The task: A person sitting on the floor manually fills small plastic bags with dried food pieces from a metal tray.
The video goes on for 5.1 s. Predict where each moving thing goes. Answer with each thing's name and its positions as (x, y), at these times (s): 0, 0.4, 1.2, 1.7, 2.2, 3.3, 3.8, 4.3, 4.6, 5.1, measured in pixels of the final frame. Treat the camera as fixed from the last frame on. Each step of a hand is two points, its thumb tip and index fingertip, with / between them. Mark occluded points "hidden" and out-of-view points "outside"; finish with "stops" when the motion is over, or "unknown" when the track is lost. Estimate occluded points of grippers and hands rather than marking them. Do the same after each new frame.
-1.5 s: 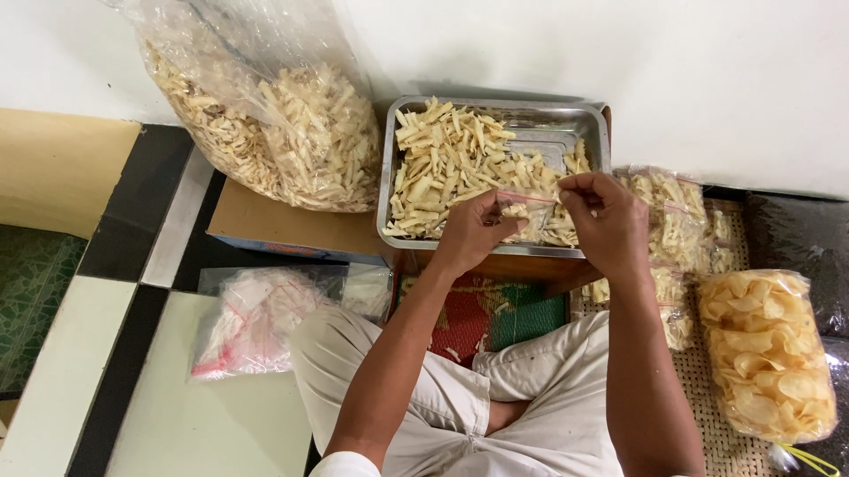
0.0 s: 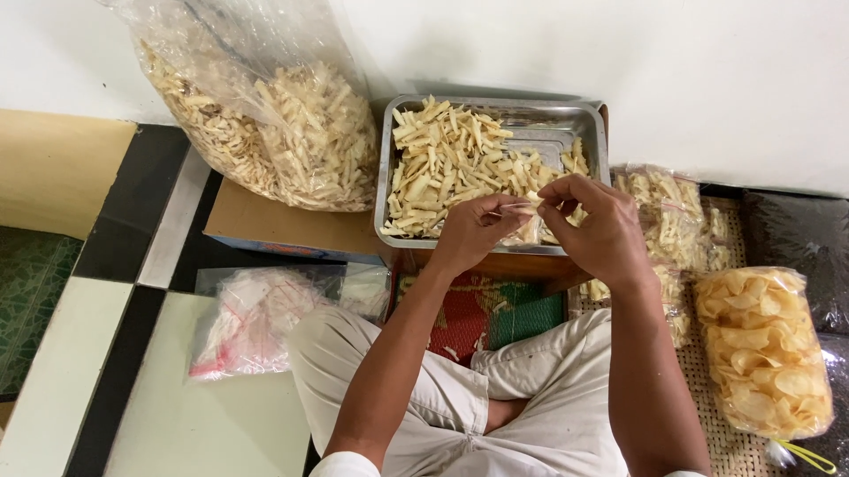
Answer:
small clear zip bag of dried food pieces: (521, 223) (521, 224) (515, 224) (510, 226) (508, 226) (510, 231) (511, 233) (510, 234) (508, 235) (518, 235)
left hand: (522, 217)/(526, 203) (522, 213)/(524, 200) (512, 202)/(520, 195) (505, 199)/(517, 195) (506, 193)/(519, 188) (513, 201)/(516, 203) (514, 205)/(517, 203) (517, 207)/(518, 204) (517, 206)/(517, 207) (522, 201)/(525, 204)
right hand: (541, 210)/(541, 204) (541, 207)/(541, 198) (540, 213)/(541, 194) (530, 219)/(524, 208) (533, 213)/(532, 198) (533, 210)/(534, 216) (523, 210)/(527, 212) (524, 208)/(526, 211) (522, 215)/(524, 216) (549, 217)/(546, 225)

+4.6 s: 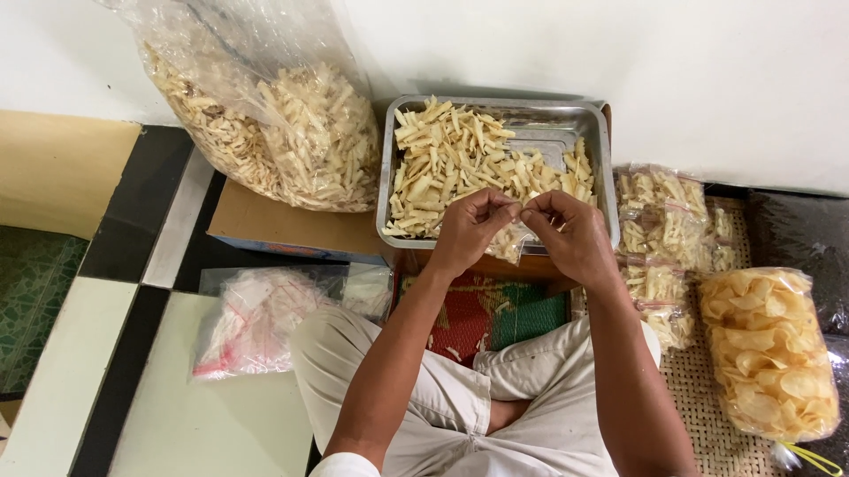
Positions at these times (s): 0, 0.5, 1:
small clear zip bag of dried food pieces: (509, 235) (519, 234) (556, 251)
left hand: (518, 206)/(518, 207) (523, 201)/(526, 204) (552, 228)/(555, 223)
right hand: (523, 215)/(526, 216) (550, 217)/(548, 225) (552, 270)/(556, 256)

